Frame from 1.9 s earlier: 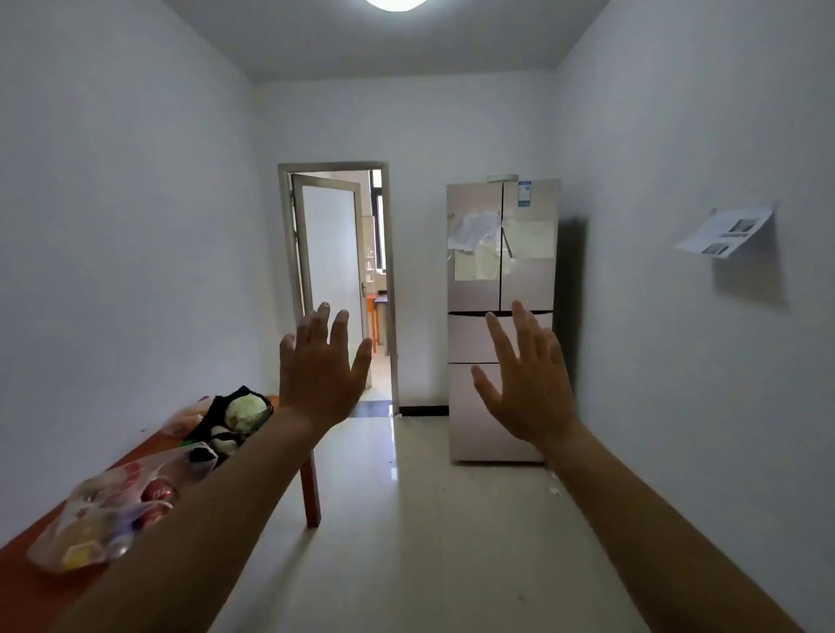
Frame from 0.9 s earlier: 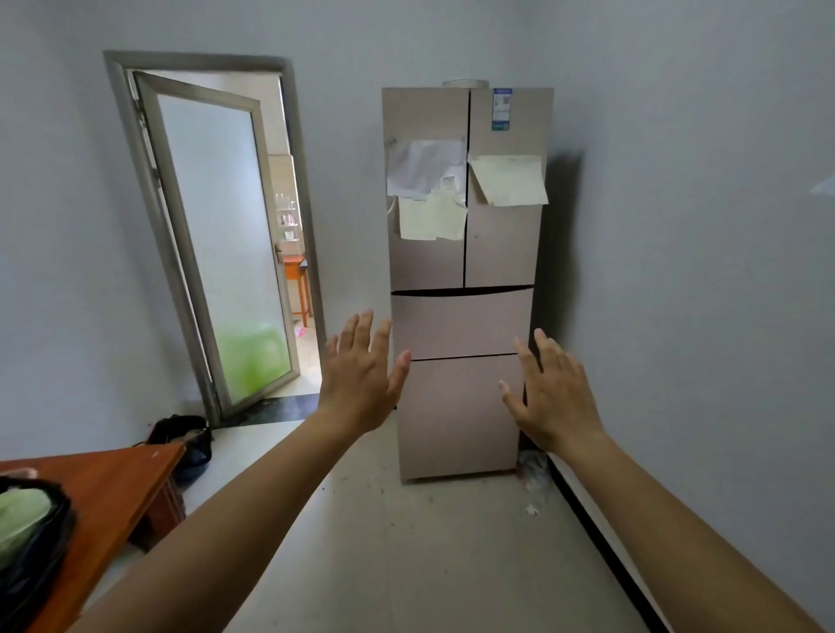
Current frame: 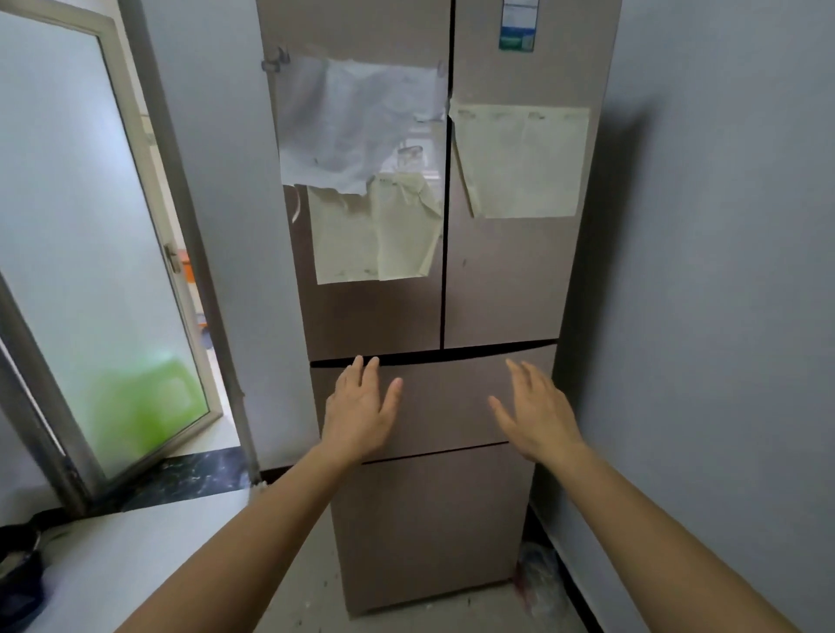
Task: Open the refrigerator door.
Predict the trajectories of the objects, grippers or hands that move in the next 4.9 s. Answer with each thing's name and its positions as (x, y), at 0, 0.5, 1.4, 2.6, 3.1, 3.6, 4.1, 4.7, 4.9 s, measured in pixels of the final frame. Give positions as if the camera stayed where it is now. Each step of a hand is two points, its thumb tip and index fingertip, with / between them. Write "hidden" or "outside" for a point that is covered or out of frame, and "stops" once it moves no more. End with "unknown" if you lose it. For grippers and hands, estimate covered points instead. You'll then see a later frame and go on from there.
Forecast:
left upper refrigerator door: (365, 163) (365, 163) (408, 214) (390, 222) (412, 275) (412, 275) (412, 275) (362, 184) (318, 188)
right upper refrigerator door: (519, 159) (519, 159) (517, 228) (593, 234) (607, 227) (625, 214) (601, 221) stops
left hand: (398, 379)/(373, 354) (417, 345)/(399, 353) (404, 317)/(410, 329) (413, 333)/(369, 342) (614, 302)/(604, 304) (673, 298)/(656, 303) (609, 304)/(601, 298) (376, 320)/(371, 273) (340, 328)/(331, 279)
right hand: (492, 394)/(513, 355) (465, 360)/(481, 347) (466, 343)/(457, 338) (599, 365)/(586, 374) (635, 375)/(645, 370) (657, 382)/(675, 355) (617, 382)/(626, 388) (430, 371)/(427, 331) (399, 362)/(394, 316)

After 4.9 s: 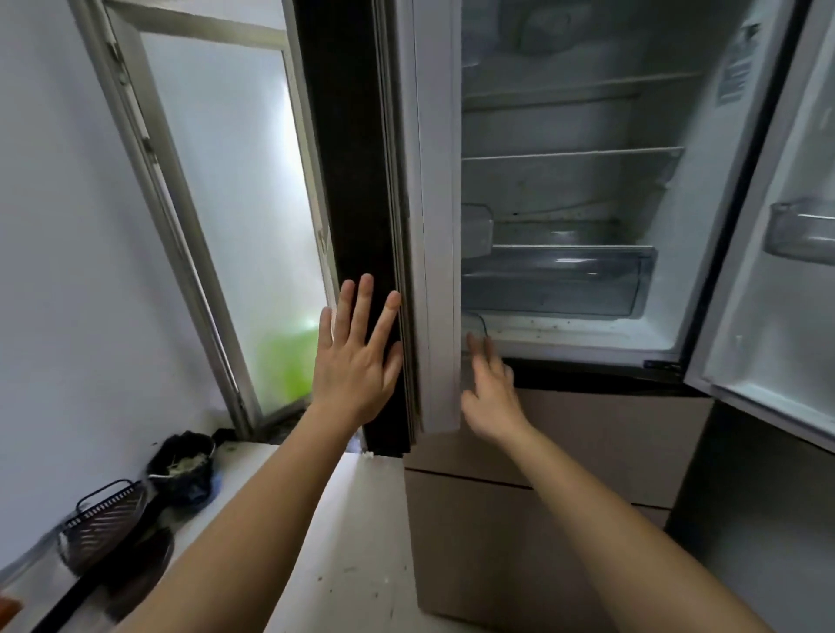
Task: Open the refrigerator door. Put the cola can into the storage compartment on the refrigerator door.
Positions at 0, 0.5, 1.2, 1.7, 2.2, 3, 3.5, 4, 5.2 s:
left upper refrigerator door: (391, 189) (318, 211) (323, 215) (314, 168) stops
left hand: (396, 346)/(389, 292) (286, 307)/(249, 290) (281, 314)/(249, 298) (115, 517)/(80, 496) outside unknown
right hand: (466, 391)/(471, 336) (339, 389)/(346, 355) (362, 382)/(370, 333) (274, 462)/(291, 398) outside unknown

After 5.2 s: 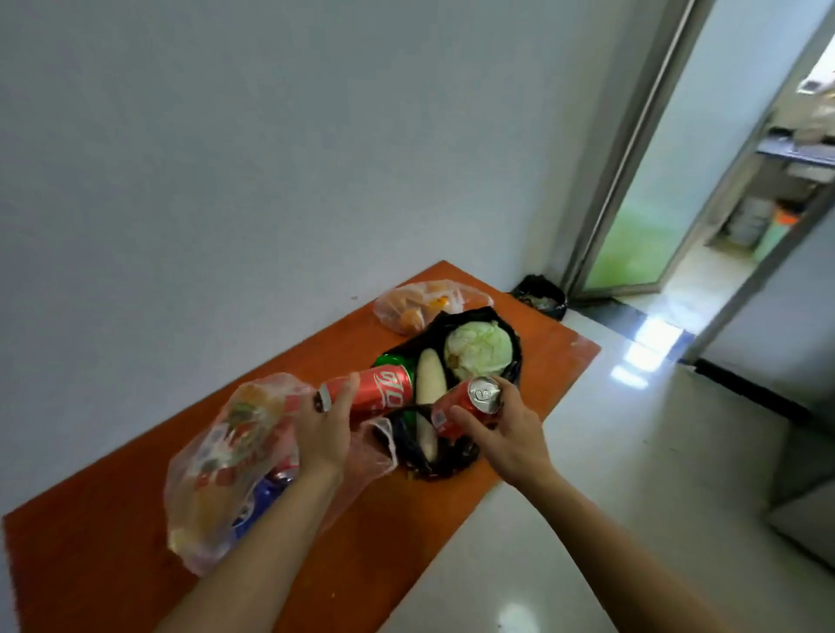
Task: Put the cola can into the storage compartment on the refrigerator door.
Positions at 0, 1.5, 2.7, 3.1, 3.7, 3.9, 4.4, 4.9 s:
red cola can: (369, 390) outside outside outside stops
red cola can: (466, 406) outside outside outside stops
left hand: (357, 375)/(339, 384) outside outside outside outside outside (796, 591)/(687, 568) (383, 496)/(352, 475)
right hand: (451, 410)/(481, 377) outside outside outside outside outside (769, 439)/(730, 377) (402, 435)/(371, 438)

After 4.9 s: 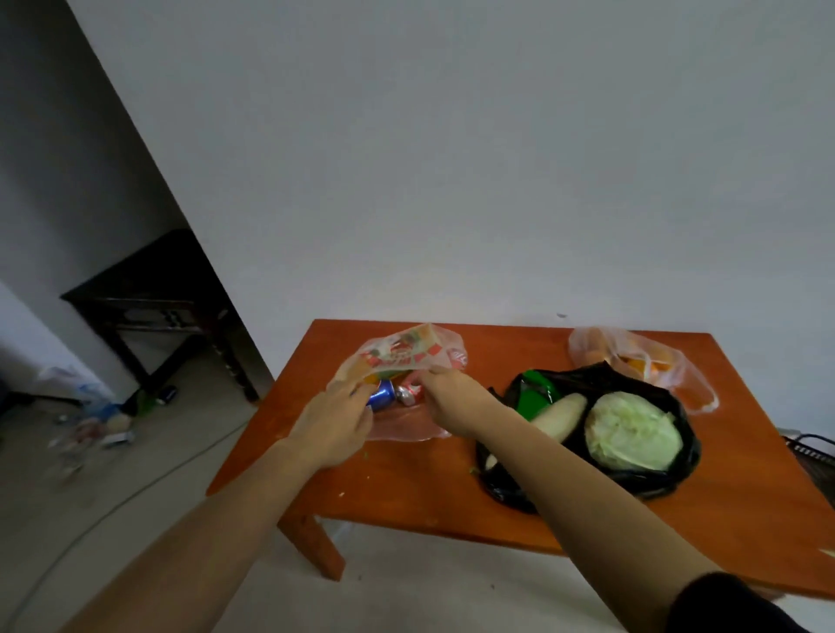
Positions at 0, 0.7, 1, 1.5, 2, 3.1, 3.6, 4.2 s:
blue cola can: (378, 394) (379, 389) (382, 392) (372, 396) (373, 376) hidden hidden hidden
left hand: (374, 405)/(376, 384) (372, 401)/(381, 382) (382, 405)/(387, 374) (371, 411)/(381, 379) (384, 396)/(378, 350) unknown
right hand: (429, 395)/(413, 381) (405, 392)/(408, 395) (415, 403)/(406, 372) (399, 402)/(408, 376) (401, 386)/(447, 370) unknown

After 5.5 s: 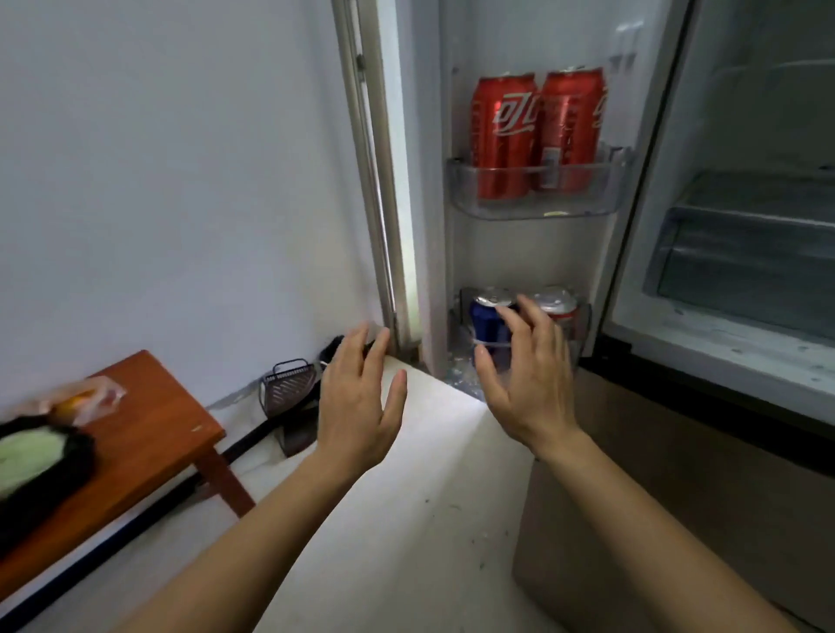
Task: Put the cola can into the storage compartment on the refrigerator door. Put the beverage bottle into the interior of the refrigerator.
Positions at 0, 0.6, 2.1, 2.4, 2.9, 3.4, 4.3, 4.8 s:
left hand: (399, 372)/(385, 331) outside outside outside outside outside outside outside
right hand: (481, 349)/(503, 308) (52, 484)/(74, 431) outside outside outside outside outside outside

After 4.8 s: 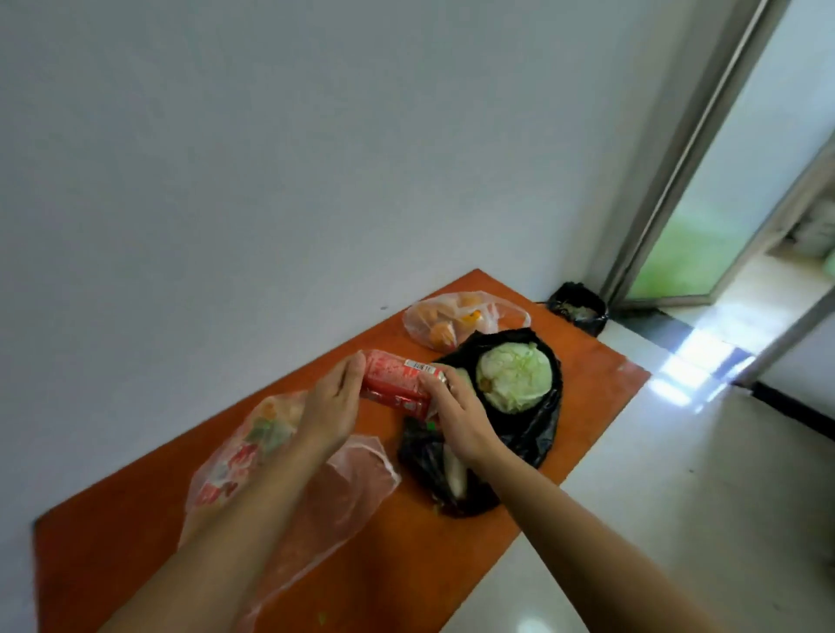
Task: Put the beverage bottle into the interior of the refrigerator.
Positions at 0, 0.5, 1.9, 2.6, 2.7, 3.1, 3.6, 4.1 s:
red cola can: (401, 382) outside hidden hidden hidden hidden hidden hidden
left hand: (361, 354)/(374, 353) outside unknown
right hand: (422, 373)/(417, 370) outside unknown

